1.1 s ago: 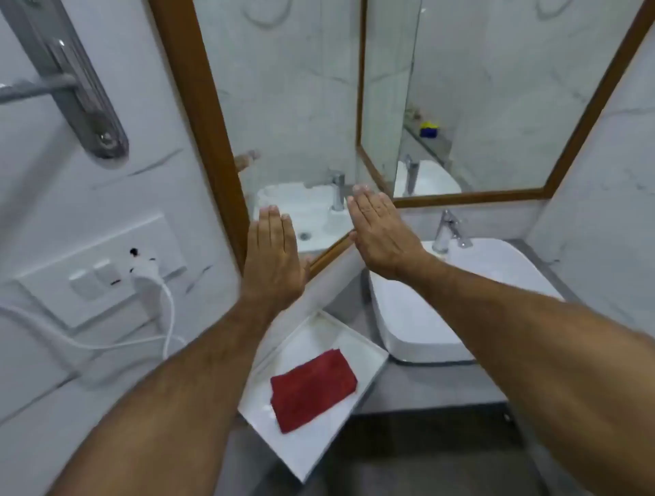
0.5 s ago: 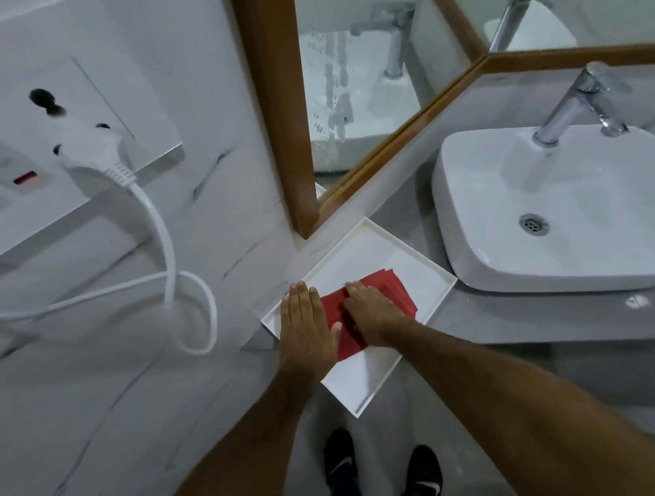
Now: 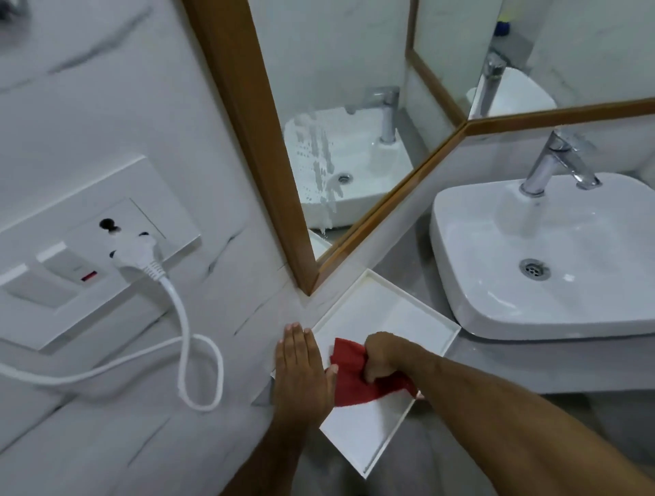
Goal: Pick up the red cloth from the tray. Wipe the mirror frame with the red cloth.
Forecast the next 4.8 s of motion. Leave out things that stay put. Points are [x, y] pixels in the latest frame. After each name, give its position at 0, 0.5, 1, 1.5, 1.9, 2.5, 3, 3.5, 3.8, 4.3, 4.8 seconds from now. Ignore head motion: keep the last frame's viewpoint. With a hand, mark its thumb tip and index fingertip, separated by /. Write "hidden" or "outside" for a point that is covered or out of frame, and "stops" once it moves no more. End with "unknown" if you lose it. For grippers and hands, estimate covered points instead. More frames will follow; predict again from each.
red cloth: [366, 376] [505, 166] hidden hidden hidden hidden hidden outside outside [391, 20] [379, 200]
left hand: [335, 368]/[304, 336] [317, 159]/[259, 95] unknown
right hand: [370, 379]/[372, 365] [431, 172]/[409, 173] unknown

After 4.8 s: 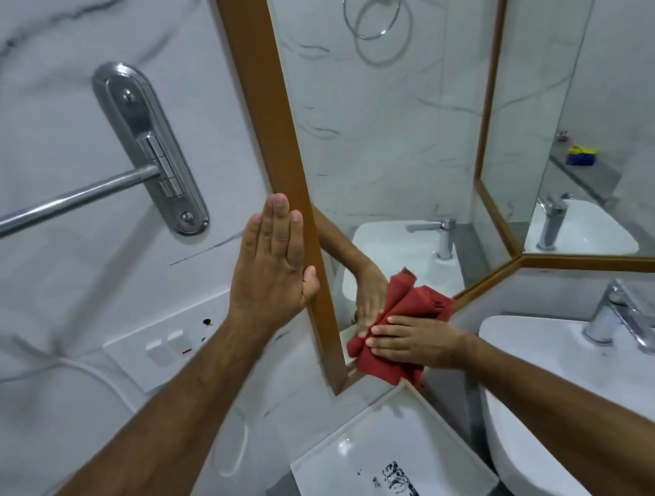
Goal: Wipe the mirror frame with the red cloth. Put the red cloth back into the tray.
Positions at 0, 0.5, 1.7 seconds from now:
red cloth: [401, 327] [384, 367] [415, 478]
left hand: [310, 263]/[292, 203] [322, 291]/[296, 241] [410, 488]/[393, 439]
right hand: [415, 358]/[373, 339] [384, 387]/[372, 350] [424, 437]/[446, 411]

